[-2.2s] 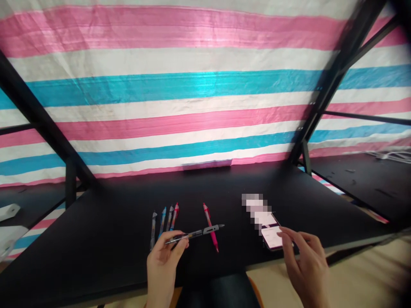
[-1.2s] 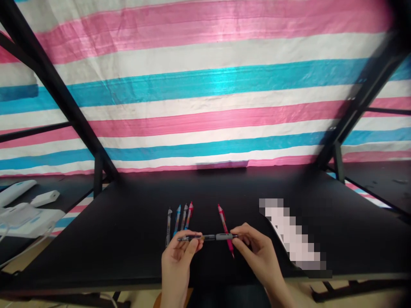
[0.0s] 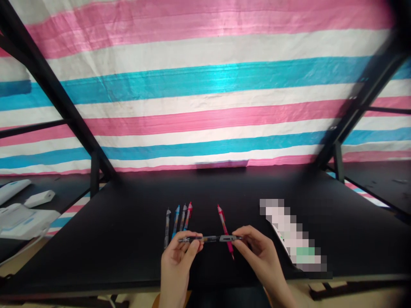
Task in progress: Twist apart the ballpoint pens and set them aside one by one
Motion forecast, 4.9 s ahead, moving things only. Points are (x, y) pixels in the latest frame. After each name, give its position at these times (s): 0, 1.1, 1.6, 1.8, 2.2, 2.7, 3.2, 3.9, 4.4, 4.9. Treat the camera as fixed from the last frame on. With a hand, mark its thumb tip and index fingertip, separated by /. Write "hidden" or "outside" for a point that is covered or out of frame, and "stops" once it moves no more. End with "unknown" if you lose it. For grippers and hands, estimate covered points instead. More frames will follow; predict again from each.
clear pen with gray grip: (209, 239) (212, 240) (210, 243) (213, 243) (212, 242) (212, 242) (216, 239) (200, 230) (192, 232) (195, 224)
left hand: (198, 239)/(195, 236) (194, 238)/(191, 239) (201, 240)/(199, 240) (205, 242)/(203, 241) (201, 240)/(200, 240) (201, 239)/(200, 239) (206, 232)/(203, 231) (196, 206)/(189, 196) (192, 205)/(188, 197) (200, 200)/(196, 191)
right hand: (233, 239)/(232, 237) (253, 237)/(255, 231) (236, 242)/(231, 243) (238, 239)/(237, 256) (239, 239)/(236, 246) (237, 243)/(234, 245) (239, 237)/(250, 260) (244, 233)/(230, 237) (238, 225)/(232, 234) (238, 225)/(233, 236)

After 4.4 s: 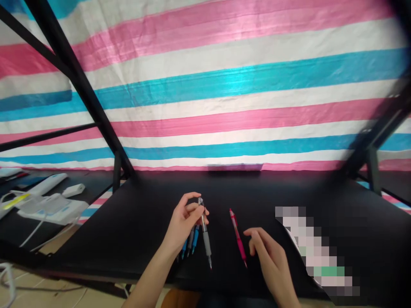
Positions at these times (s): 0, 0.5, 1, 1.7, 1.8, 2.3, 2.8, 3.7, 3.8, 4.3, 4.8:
clear pen with gray grip: (205, 233) (208, 225) (207, 218) (207, 221) (205, 221) (201, 226) (204, 221) stops
pink ballpoint pen: (238, 238) (238, 238) (238, 238) (238, 238) (238, 238) (238, 238) (238, 238) (238, 233) (236, 234) (229, 239) (231, 242)
left hand: (206, 206)/(201, 198) (213, 202)/(209, 192) (213, 196)/(209, 190) (215, 201)/(215, 193) (215, 202)/(215, 194) (211, 206)/(211, 201) (228, 243)/(243, 233) (221, 249)/(249, 238) (222, 248)/(248, 240) (228, 246)/(241, 246) (229, 247)/(241, 251)
right hand: (253, 231)/(245, 240) (253, 231)/(246, 241) (254, 231)/(247, 241) (253, 231)/(247, 241) (253, 231)/(248, 241) (247, 235)/(250, 246) (345, 237)/(331, 223) (341, 256)/(318, 238) (343, 254)/(320, 235) (331, 247)/(316, 227) (328, 271)/(315, 226)

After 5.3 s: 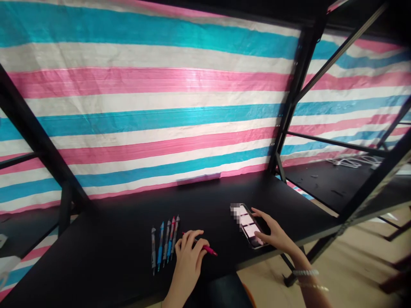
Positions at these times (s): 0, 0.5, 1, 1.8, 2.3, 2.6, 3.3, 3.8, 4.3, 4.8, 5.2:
left hand: (199, 249)/(209, 249) (200, 249)/(210, 249) (199, 248)/(209, 248) (201, 240)/(211, 235) (189, 242)/(188, 237) (186, 242)/(185, 243) (182, 241)/(181, 241) (181, 240)/(180, 241) stops
right hand: (256, 230)/(252, 209) (255, 232)/(249, 218) (251, 237)/(242, 222) (211, 234)/(209, 239) (218, 229)/(213, 234) (213, 230)/(209, 237) (215, 230)/(214, 247) (213, 236)/(211, 234) (215, 229)/(212, 234) (214, 230)/(213, 237) (214, 228)/(214, 237)

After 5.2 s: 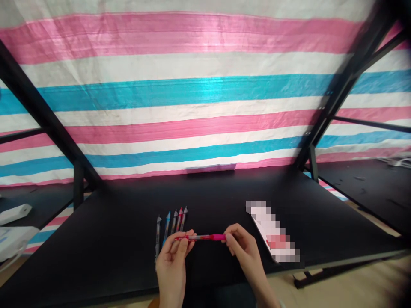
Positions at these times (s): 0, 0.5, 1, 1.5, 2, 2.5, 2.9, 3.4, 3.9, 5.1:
pink ballpoint pen: (204, 237) (206, 237) (209, 236) (208, 240) (206, 238) (205, 239) (205, 239) (203, 240) (201, 241) (186, 234)
left hand: (187, 237)/(185, 235) (183, 237)/(181, 234) (180, 236)/(179, 236) (188, 236)/(186, 236) (188, 237)/(185, 236) (188, 236)/(185, 235) (187, 236)/(185, 235) (185, 236)/(182, 233) (188, 239)/(184, 233) (178, 210)/(172, 204)
right hand: (227, 230)/(225, 239) (234, 234)/(233, 232) (243, 235)/(245, 234) (230, 239)/(229, 238) (224, 238)/(223, 238) (225, 239)/(221, 236) (225, 238)/(222, 242) (222, 241)/(220, 238) (222, 239)/(223, 255) (224, 242)/(219, 248)

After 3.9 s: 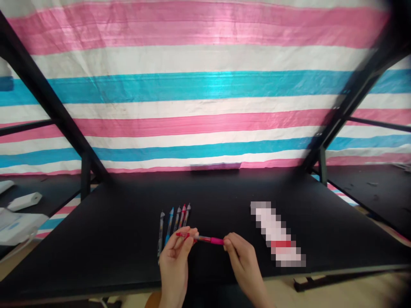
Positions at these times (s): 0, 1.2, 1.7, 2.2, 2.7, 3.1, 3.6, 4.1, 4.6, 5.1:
clear pen with gray grip: (187, 217) (187, 217) (187, 217) (187, 217) (187, 217) (187, 217) (185, 226) (183, 234) (197, 238) (214, 245)
pink ballpoint pen: (204, 239) (189, 231) (194, 227) (196, 220) (193, 218) (191, 225) (189, 233) (189, 232) (203, 236) (220, 246)
clear pen with gray grip: (161, 235) (161, 235) (161, 235) (161, 235) (161, 235) (161, 235) (161, 235) (167, 239) (173, 244) (189, 252)
blue ballpoint pen: (170, 226) (170, 226) (170, 226) (170, 226) (170, 226) (170, 226) (172, 231) (175, 237) (178, 243) (195, 252)
clear pen with gray grip: (177, 221) (177, 221) (177, 221) (177, 221) (177, 221) (177, 221) (174, 229) (172, 238) (186, 240) (202, 248)
red pen with blue grip: (182, 217) (182, 217) (182, 217) (182, 217) (182, 217) (182, 217) (180, 227) (177, 237) (192, 239) (208, 247)
left hand: (191, 236)/(187, 229) (182, 206)/(176, 200) (189, 201)/(183, 197) (191, 195)/(185, 192) (196, 193)/(191, 189) (203, 204)/(201, 196) (196, 214)/(194, 205) (184, 267)/(186, 224) (210, 275)/(214, 235) (227, 295)/(227, 243)
right hand: (225, 238)/(225, 254) (227, 241)/(221, 247) (229, 239)/(221, 248) (228, 236)/(220, 248) (226, 237)/(220, 252) (226, 237)/(221, 251) (228, 237)/(222, 248) (230, 235)/(224, 247) (233, 235)/(226, 245) (240, 234)/(231, 243)

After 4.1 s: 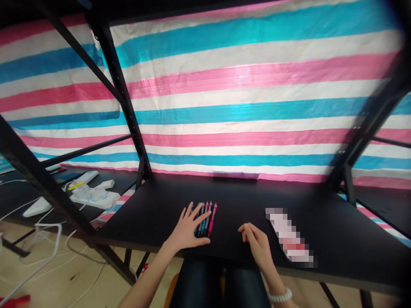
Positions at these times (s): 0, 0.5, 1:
clear pen with gray grip: (209, 217) (220, 222) (232, 230)
pink ballpoint pen: (213, 219) (223, 223) (237, 232)
clear pen with gray grip: (198, 212) (202, 215) (214, 221)
blue ballpoint pen: (205, 218) (207, 217) (218, 224)
clear pen with gray grip: (202, 217) (212, 221) (224, 228)
red pen with blue grip: (205, 217) (216, 221) (228, 228)
left hand: (208, 243)/(210, 213) (228, 251)/(232, 224) (241, 266)/(242, 231)
right hand: (245, 224)/(240, 235) (247, 225)/(242, 235) (253, 225)/(246, 234)

